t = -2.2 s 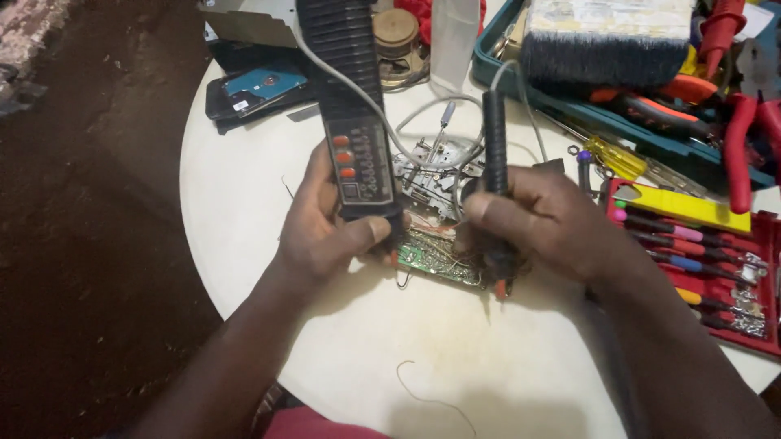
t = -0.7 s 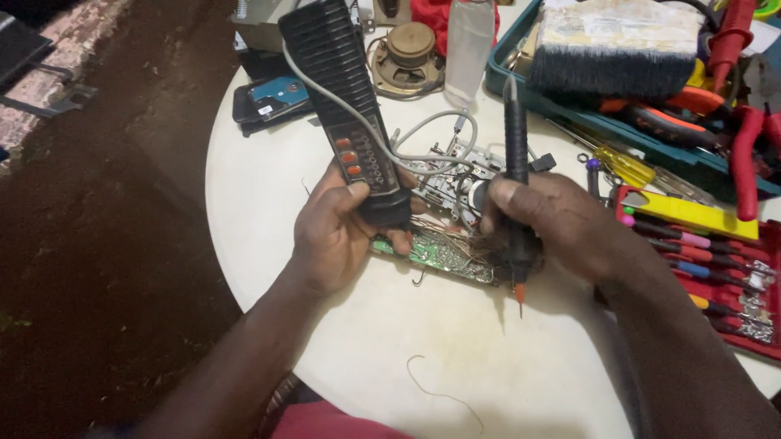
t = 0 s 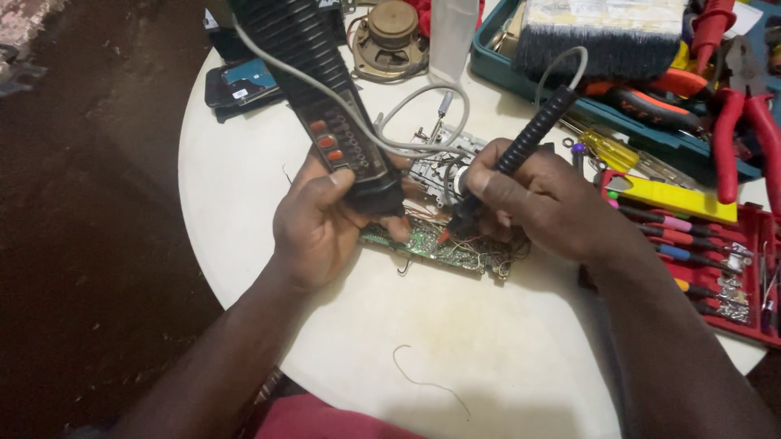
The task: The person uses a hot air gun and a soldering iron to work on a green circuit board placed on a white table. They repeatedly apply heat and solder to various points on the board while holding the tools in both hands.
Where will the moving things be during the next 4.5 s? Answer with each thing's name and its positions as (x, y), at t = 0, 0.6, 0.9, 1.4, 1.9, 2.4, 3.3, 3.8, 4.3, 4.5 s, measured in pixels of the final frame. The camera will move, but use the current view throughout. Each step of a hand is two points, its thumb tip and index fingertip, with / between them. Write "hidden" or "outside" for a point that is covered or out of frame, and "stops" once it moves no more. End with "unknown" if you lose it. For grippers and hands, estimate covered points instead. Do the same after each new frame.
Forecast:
black ribbed tester with orange buttons: (317, 98) (328, 89) (340, 91) (349, 100) (369, 105) (368, 107) stops
left hand: (350, 176)/(369, 147) (357, 174)/(375, 141) (365, 180)/(388, 147) (379, 191)/(399, 160) (392, 197)/(411, 163) (393, 197)/(413, 167) (389, 204)/(424, 179) stops
right hand: (473, 181)/(480, 201) (468, 180)/(466, 193) (471, 174)/(471, 185) (476, 175)/(469, 191) (476, 175)/(473, 181) (468, 179)/(459, 190) (472, 180)/(461, 187) (471, 180)/(461, 185) (470, 179)/(455, 189) (468, 179)/(455, 188)

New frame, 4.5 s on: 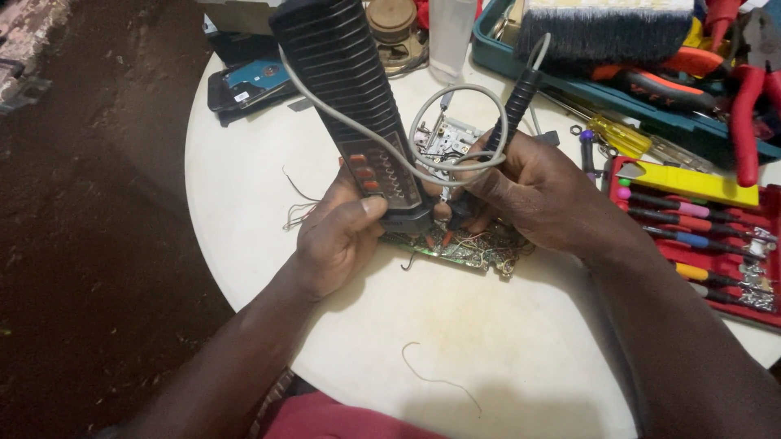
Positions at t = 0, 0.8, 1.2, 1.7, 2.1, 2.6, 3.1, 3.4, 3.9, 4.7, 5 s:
black ribbed tester with orange buttons: (350, 110) (349, 110) (347, 108) (349, 106) (346, 106) (321, 94) (299, 65) (299, 80) (320, 89) stops
black probe with orange tip: (499, 146) (499, 146) (507, 138) (565, 108) (573, 103) (564, 104) (533, 129) (507, 149) stops
left hand: (383, 204)/(416, 177) (383, 205)/(417, 175) (381, 207)/(418, 177) (384, 206)/(418, 174) (379, 203)/(415, 170) (362, 190)/(398, 158) (334, 147)/(355, 112) (340, 168)/(363, 140) (352, 177)/(377, 150) (350, 172)/(366, 140) (352, 174)/(369, 141)
right hand: (460, 174)/(449, 183) (461, 175)/(455, 177) (481, 164)/(469, 170) (533, 116)/(527, 136) (540, 107)/(537, 129) (532, 105)/(529, 136) (492, 146)/(487, 164) (468, 174)/(471, 167) (461, 177)/(466, 173) stops

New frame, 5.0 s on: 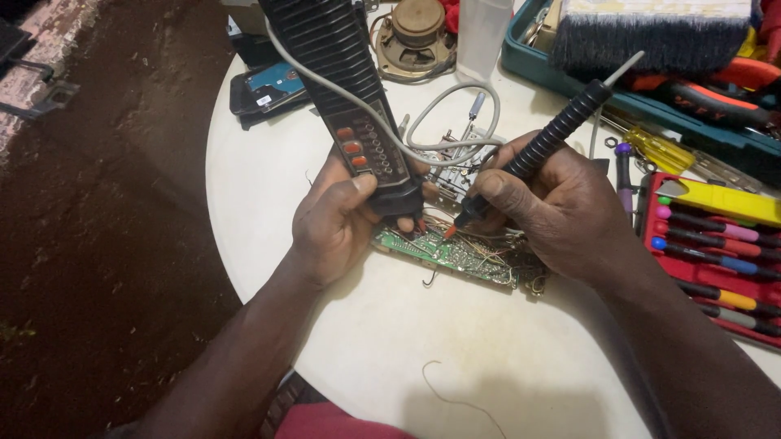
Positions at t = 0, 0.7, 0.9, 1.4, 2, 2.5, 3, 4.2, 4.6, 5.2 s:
black ribbed tester with orange buttons: (343, 90) (345, 90) (346, 90) (347, 91) (348, 91) (343, 89) (294, 77) (301, 77) (299, 88) (308, 87)
black probe with orange tip: (533, 155) (530, 156) (529, 156) (528, 157) (530, 155) (536, 153) (549, 153) (504, 151) (502, 152) (497, 153)
left hand: (373, 182)/(391, 146) (374, 179)/(393, 146) (376, 180)/(394, 149) (376, 181)/(394, 150) (377, 179)/(399, 151) (372, 178)/(391, 146) (334, 163)/(350, 132) (331, 166)/(353, 127) (323, 178)/(350, 144) (332, 177)/(355, 138)
right hand: (484, 182)/(490, 176) (482, 185)/(490, 176) (481, 187)/(491, 176) (481, 187)/(489, 179) (481, 189)/(488, 180) (490, 178)/(491, 176) (502, 170)/(500, 176) (461, 179)/(462, 169) (459, 184)/(460, 171) (455, 185)/(456, 175)

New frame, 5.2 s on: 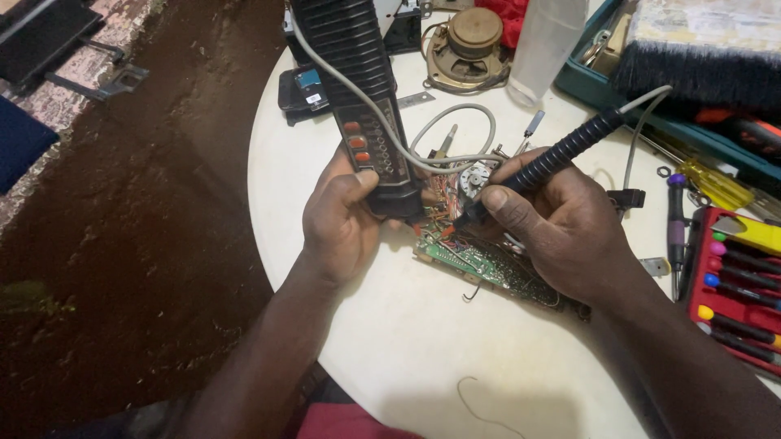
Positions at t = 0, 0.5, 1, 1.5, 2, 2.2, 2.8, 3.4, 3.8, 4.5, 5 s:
black ribbed tester with orange buttons: (358, 87) (359, 87) (361, 89) (360, 90) (362, 91) (361, 91) (360, 89) (359, 88) (357, 89) (343, 81) (365, 84)
black probe with orange tip: (539, 168) (540, 169) (540, 168) (541, 170) (534, 182) (535, 181) (530, 179) (531, 179) (539, 174) (595, 148) (585, 153)
right hand: (493, 196)/(493, 187) (491, 197)/(492, 188) (490, 198)/(493, 188) (492, 202)/(493, 189) (484, 214)/(487, 199) (484, 213)/(488, 197) (483, 212)/(485, 196) (484, 211)/(486, 199) (492, 203)/(491, 192) (550, 159)/(543, 165) (535, 170)/(528, 169)

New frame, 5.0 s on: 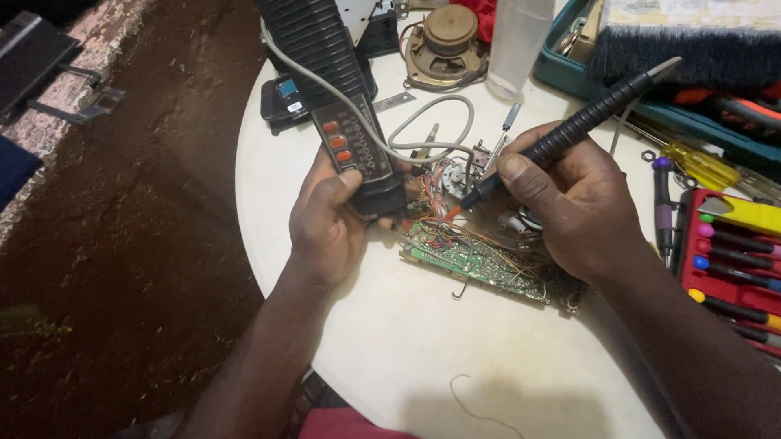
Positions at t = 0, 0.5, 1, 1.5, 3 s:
black probe with orange tip: (555, 143) (549, 145) (547, 147) (544, 147) (532, 155)
left hand: (356, 177)/(376, 145) (352, 182)/(375, 152) (354, 189)/(376, 160) (353, 188)/(375, 156) (353, 189)/(381, 164)
right hand: (507, 163)/(502, 162) (499, 169)/(497, 165) (497, 172)/(498, 165) (495, 173)/(496, 167) (481, 191)/(486, 174)

